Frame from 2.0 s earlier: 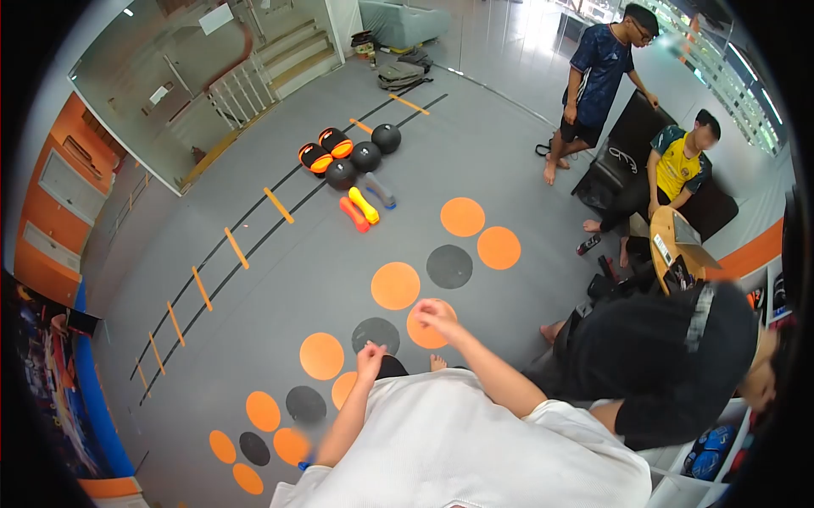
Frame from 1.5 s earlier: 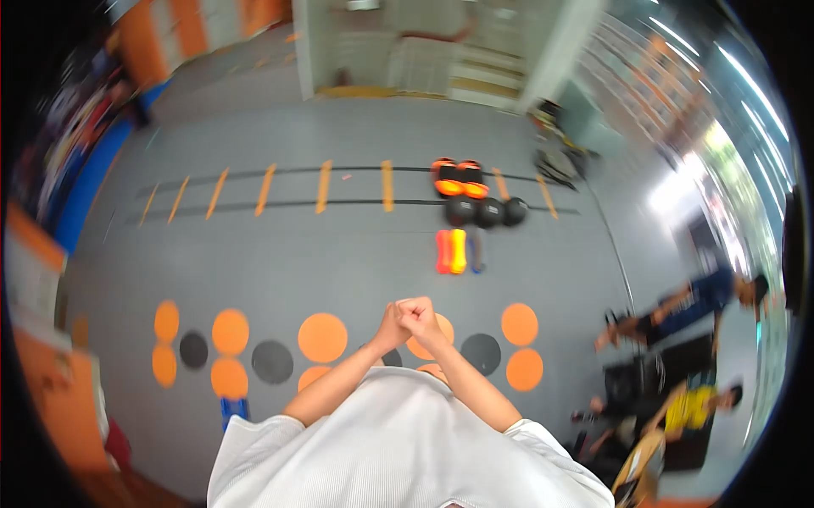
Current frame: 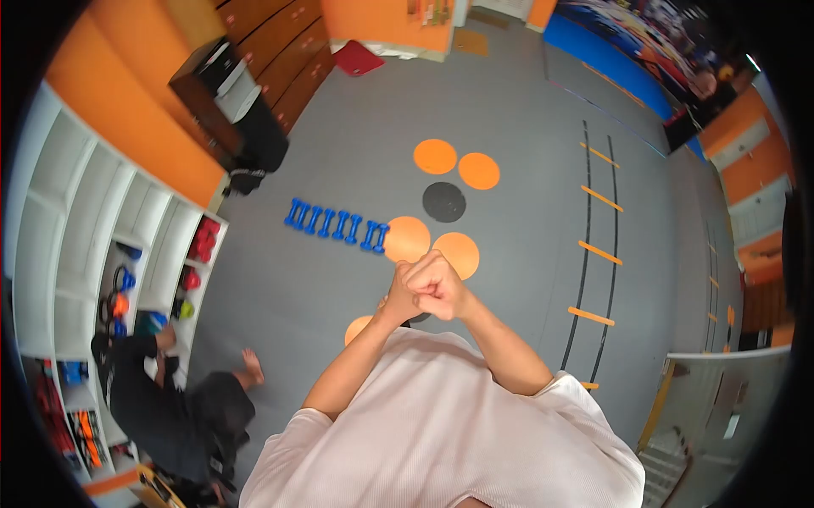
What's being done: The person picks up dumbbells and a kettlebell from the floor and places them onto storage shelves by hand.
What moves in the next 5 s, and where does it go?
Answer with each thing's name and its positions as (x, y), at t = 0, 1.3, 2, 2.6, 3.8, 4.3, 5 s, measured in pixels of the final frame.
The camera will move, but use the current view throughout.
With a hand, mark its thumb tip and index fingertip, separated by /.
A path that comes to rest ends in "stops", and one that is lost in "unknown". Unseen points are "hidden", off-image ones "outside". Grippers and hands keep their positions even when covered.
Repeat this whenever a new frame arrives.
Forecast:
blue 3 kg dumbbell: (382, 239) (382, 239) (384, 242) (365, 162) (161, 252) (128, 273) (102, 317)
blue 3 kg dumbbell: (369, 235) (369, 235) (368, 244) (329, 257) (172, 327) (141, 359) (118, 380)
left hand: (438, 286)/(427, 281) (374, 226)/(370, 229) (375, 235)/(373, 240) (345, 240)/(335, 241) (172, 312)/(173, 319) (139, 343)/(139, 347) (120, 373)/(120, 377)
right hand: (419, 300)/(437, 288) (384, 236)/(388, 241) (378, 237)/(380, 239) (341, 168)/(344, 165) (162, 269)/(160, 265) (133, 288)/(129, 285) (104, 326)/(103, 324)

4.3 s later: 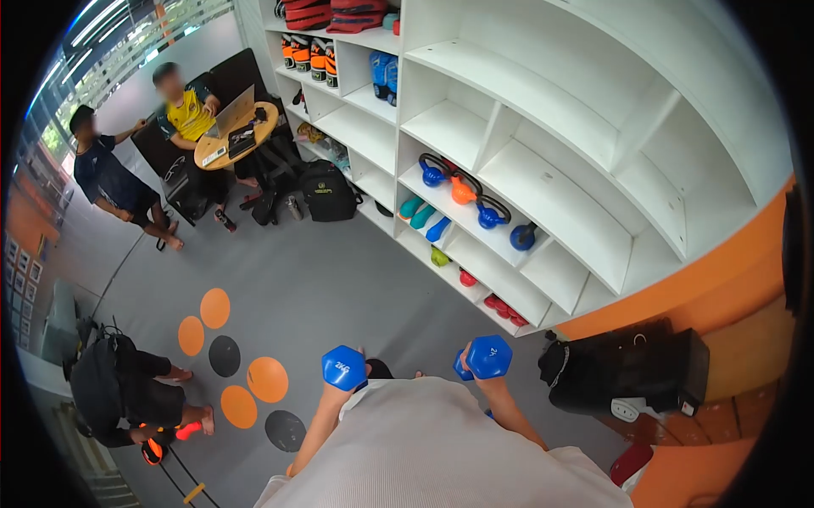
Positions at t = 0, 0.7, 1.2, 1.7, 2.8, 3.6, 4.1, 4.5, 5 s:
blue 3 kg dumbbell: (482, 359) (437, 264) (497, 294) (530, 343) (548, 304) (542, 311) stops
blue 3 kg dumbbell: (345, 368) (336, 240) (410, 235) (497, 279) (531, 294) (538, 297) (533, 304) stops
left hand: (370, 372)/(365, 365) (348, 245)/(341, 245) (422, 241)/(412, 242) (502, 290)/(491, 287) (536, 299)/(535, 298) (540, 299)/(535, 292) (534, 342)/(539, 343) (593, 363)/(596, 367) (605, 406)/(604, 407)
right hand: (458, 362)/(466, 353) (422, 253)/(424, 255) (502, 279)/(500, 285) (534, 333)/(531, 334) (541, 304)/(546, 302) (534, 318)/(544, 318) (547, 365)/(556, 372) (609, 377)/(614, 378) (607, 431)/(609, 429)

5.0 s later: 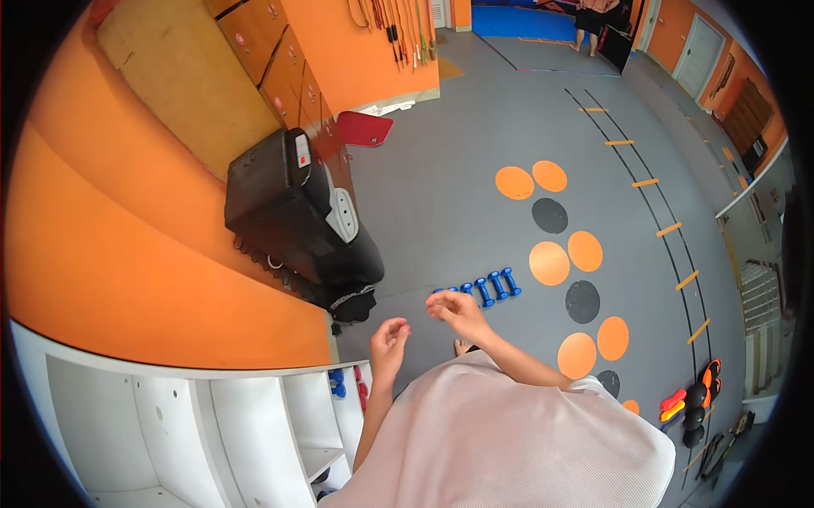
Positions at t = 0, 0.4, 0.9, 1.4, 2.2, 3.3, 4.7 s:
blue 2 kg dumbbell: (442, 303) (442, 303) (442, 303) (442, 303) (434, 303) (542, 477) (360, 467)
blue 2 kg dumbbell: (455, 301) (455, 301) (455, 301) (455, 301) (457, 274) (504, 428) (375, 439)
left hand: (405, 328)/(405, 324) (419, 276)/(421, 275) (419, 268)/(420, 269) (439, 306)/(435, 306) (438, 304)/(435, 303) (540, 466)/(537, 471) (365, 455)/(368, 460)
right hand: (435, 310)/(428, 305) (482, 261)/(476, 258) (467, 250)/(462, 250) (457, 299)/(457, 301) (450, 280)/(456, 276) (509, 438)/(510, 432) (374, 445)/(373, 437)

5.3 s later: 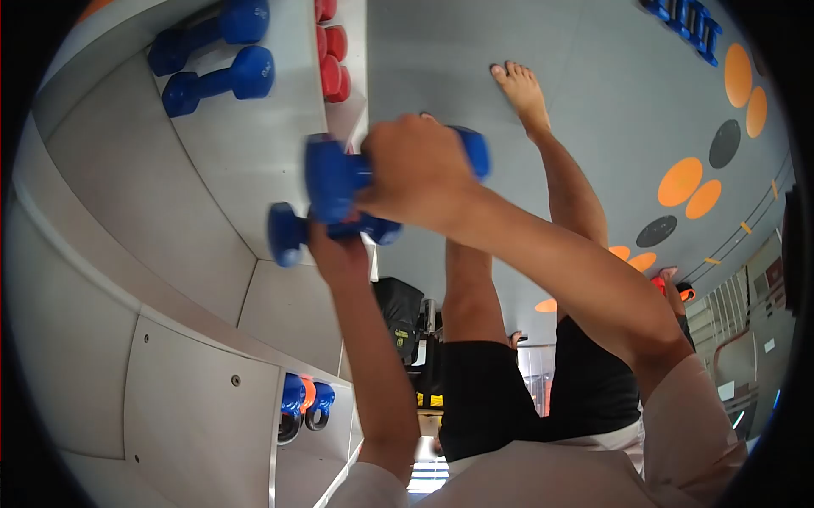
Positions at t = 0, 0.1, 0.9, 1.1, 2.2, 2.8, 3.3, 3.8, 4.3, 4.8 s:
blue 2 kg dumbbell: (331, 231) (270, 210) (239, 170) (233, 171) (250, 165) stops
blue 2 kg dumbbell: (394, 165) (304, 154) (238, 123) (234, 126) (238, 133) stops
blue 2 kg dumbbell: outside outside outside outside outside outside outside outside (755, 110) hidden
left hand: (316, 210)/(326, 209) (255, 186)/(262, 170) (228, 149)/(234, 134) (231, 146)/(237, 135) unknown
right hand: (379, 190)/(385, 173) (278, 188)/(293, 168) (355, 94)/(345, 78) (235, 158)/(214, 141) unknown

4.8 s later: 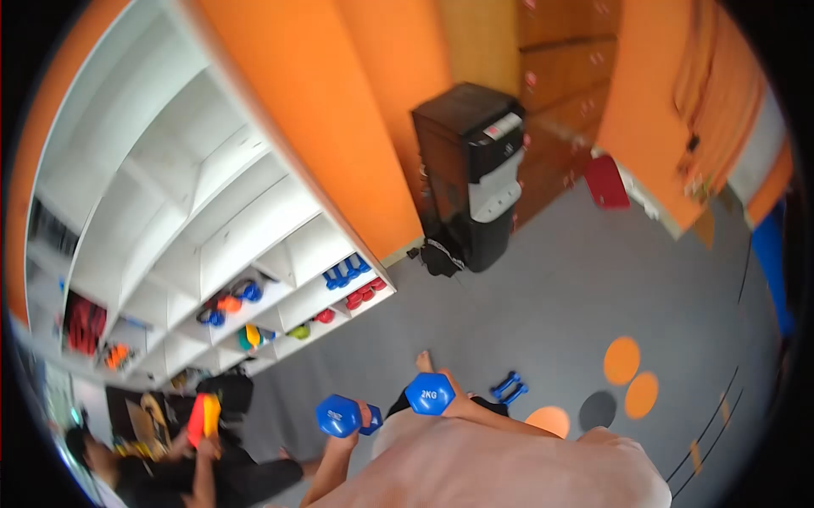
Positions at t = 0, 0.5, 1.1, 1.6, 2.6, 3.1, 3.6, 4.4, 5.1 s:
blue 2 kg dumbbell: (347, 417) (314, 471) (291, 492) (261, 464) (306, 361) (317, 320) (321, 295) (310, 300) (310, 300)
blue 2 kg dumbbell: (430, 395) (368, 436) (311, 474) (284, 420) (311, 336) (320, 308) (330, 289) (319, 292) (319, 292)
left hand: (362, 420)/(363, 417) (324, 466)/(323, 469) (304, 495)/(285, 488) (271, 462)/(257, 454) (306, 357)/(302, 354) (313, 316)/(317, 319) (314, 287)/(312, 287) (288, 324)/(282, 319) (238, 400)/(247, 373)
right hand: (414, 405)/(418, 395) (357, 449)/(352, 438) (311, 486)/(307, 479) (277, 432)/(279, 430) (307, 344)/(310, 343) (317, 309)/(318, 310) (320, 289)/(321, 287) (295, 332)/(297, 329) (261, 393)/(261, 380)

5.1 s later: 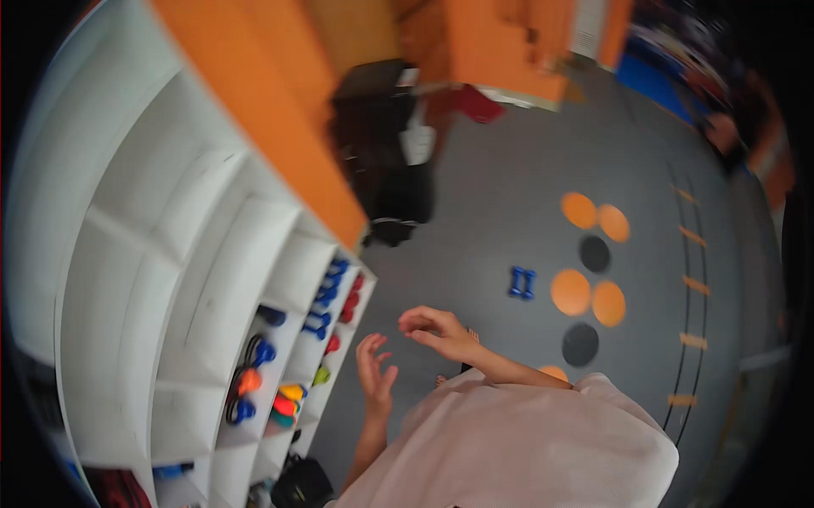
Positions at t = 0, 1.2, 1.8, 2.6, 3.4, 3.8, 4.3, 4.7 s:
blue 2 kg dumbbell: (516, 282) (516, 282) (517, 281) (545, 253) (620, 373) (621, 417) (550, 446) (450, 463)
blue 2 kg dumbbell: (528, 284) (528, 284) (527, 288) (596, 212) (618, 280) (605, 344) (539, 394) (432, 407)
left hand: (397, 371)/(378, 340) (530, 255)/(528, 258) (520, 280)/(517, 282) (549, 256)/(545, 254) (617, 353)/(612, 358) (623, 392)/(616, 404) (553, 425)/(546, 429) (454, 442)/(454, 446)
right hand: (415, 335)/(404, 321) (568, 257)/(563, 259) (528, 283)/(526, 288) (577, 220)/(583, 222) (613, 303)/(614, 297) (607, 366)/(596, 360) (548, 409)/(530, 404) (443, 421)/(425, 416)

